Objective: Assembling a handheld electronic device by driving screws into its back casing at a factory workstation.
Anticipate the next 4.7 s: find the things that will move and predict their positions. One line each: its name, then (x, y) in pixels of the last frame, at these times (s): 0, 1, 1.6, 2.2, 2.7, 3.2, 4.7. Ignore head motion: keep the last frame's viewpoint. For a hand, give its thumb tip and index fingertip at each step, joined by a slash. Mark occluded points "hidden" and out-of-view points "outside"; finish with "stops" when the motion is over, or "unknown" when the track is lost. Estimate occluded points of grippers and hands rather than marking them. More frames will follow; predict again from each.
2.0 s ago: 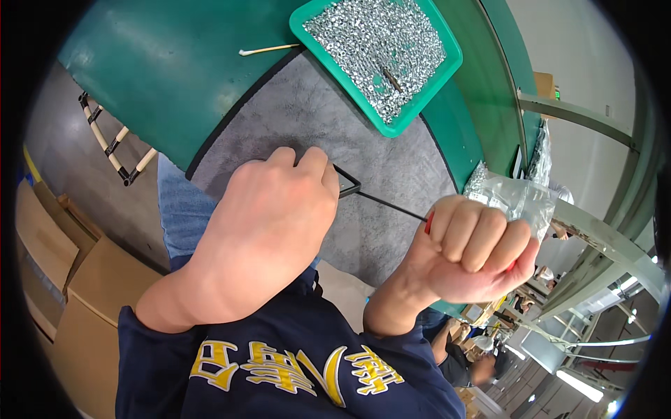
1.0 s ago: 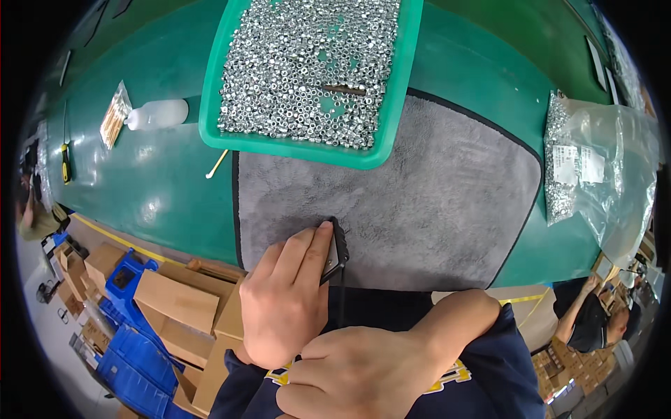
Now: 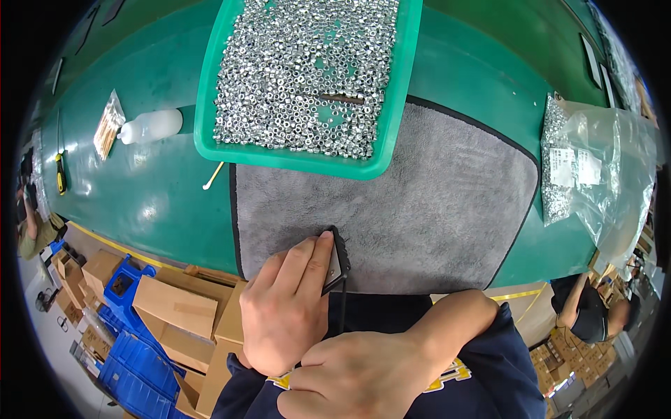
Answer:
red and black screwdriver: (342, 337) (390, 323) (334, 370) (356, 304) (413, 309) (360, 342) (342, 346)
black device casing with silver plate: (324, 262) (335, 235) (346, 231) (350, 213) (356, 210) (352, 216) (345, 245)
left hand: (312, 285)/(329, 236) (326, 277)/(329, 235) (327, 273)/(328, 238) (321, 265)/(322, 250) (319, 259)/(325, 234) (319, 264)/(324, 235) (325, 266)/(327, 231)
right hand: outside/(304, 413) (386, 405)/(424, 376) (294, 415)/(329, 402) outside/(401, 398) outside/(442, 396) outside/(363, 411) outside/(330, 412)

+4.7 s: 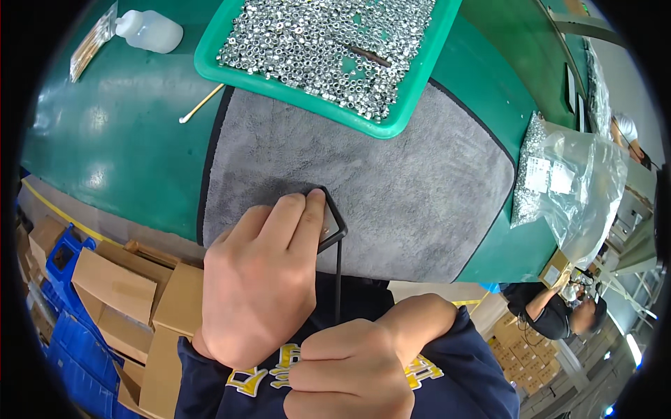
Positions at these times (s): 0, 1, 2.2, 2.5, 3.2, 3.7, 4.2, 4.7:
red and black screwdriver: (338, 330) (344, 329) (426, 178) (430, 232) stops
black device casing with silver plate: (318, 223) (311, 228) (327, 279) (308, 306) outside outside stops
black device casing with silver plate: (570, 88) (570, 88) (570, 88) (570, 88) (570, 88) (570, 88) (581, 58) hidden
left hand: (306, 238)/(316, 196) (295, 245)/(315, 200) (315, 284)/(331, 247) (308, 320)/(333, 278) (289, 200)/(297, 181) (295, 211)/(302, 193) (310, 213)/(309, 204) (304, 198)/(307, 190)
right hand: outside/(326, 413) outside/(343, 415) (378, 232)/(382, 228) (351, 307)/(354, 297) outside (537, 31)/(543, 37) (529, 13)/(517, 4) outside

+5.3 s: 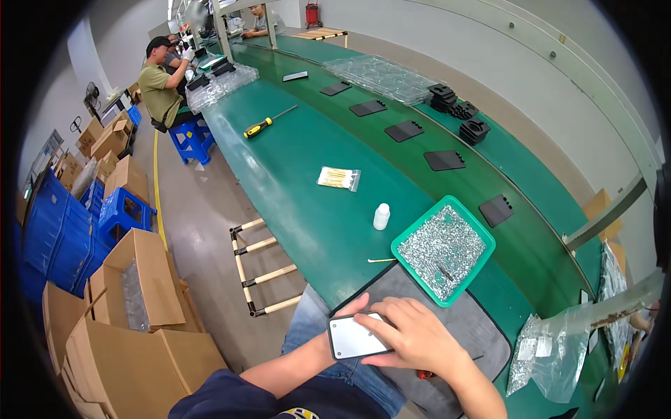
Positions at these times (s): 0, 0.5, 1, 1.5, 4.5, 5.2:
black device casing with silver plate: (360, 335) (371, 315) (367, 339) (368, 339) (369, 338) (375, 362)
left hand: (360, 297)/(394, 305) (365, 284)/(400, 280) (366, 295)/(395, 288) (371, 296)/(397, 291) (371, 295)/(397, 291) (392, 336)/(411, 335)
right hand: (369, 356)/(363, 317) (336, 392)/(340, 384) (335, 403)/(333, 391) (335, 388)/(338, 390) (332, 394)/(336, 389) (332, 399)/(333, 389)

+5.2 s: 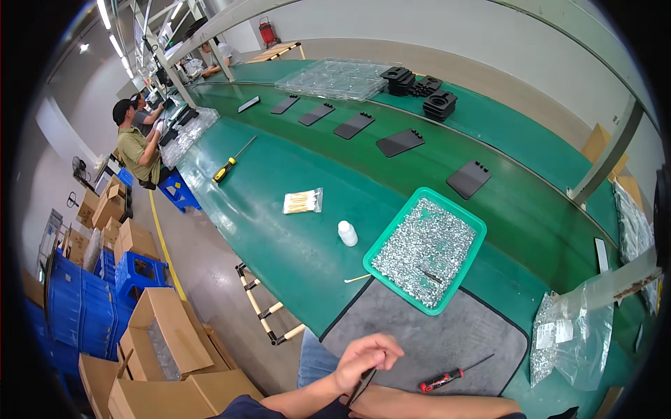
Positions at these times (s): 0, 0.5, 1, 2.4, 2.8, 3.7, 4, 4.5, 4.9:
black device casing with silver plate: (362, 385) (375, 390) hidden (347, 381) (345, 386) (384, 365) (381, 364) (386, 361) (386, 360)
left hand: (380, 356)/(400, 351) (395, 384)/(408, 384) (391, 412)/(398, 408) (349, 379)/(367, 350) (343, 394)/(371, 382) (393, 365)/(414, 351) (391, 363)/(411, 350) stops
right hand: (350, 415)/(349, 405) (328, 396)/(326, 382) (354, 403)/(360, 394) (331, 402)/(322, 390) (334, 403)/(322, 386) (340, 407)/(337, 402) (342, 408)/(339, 403) stops

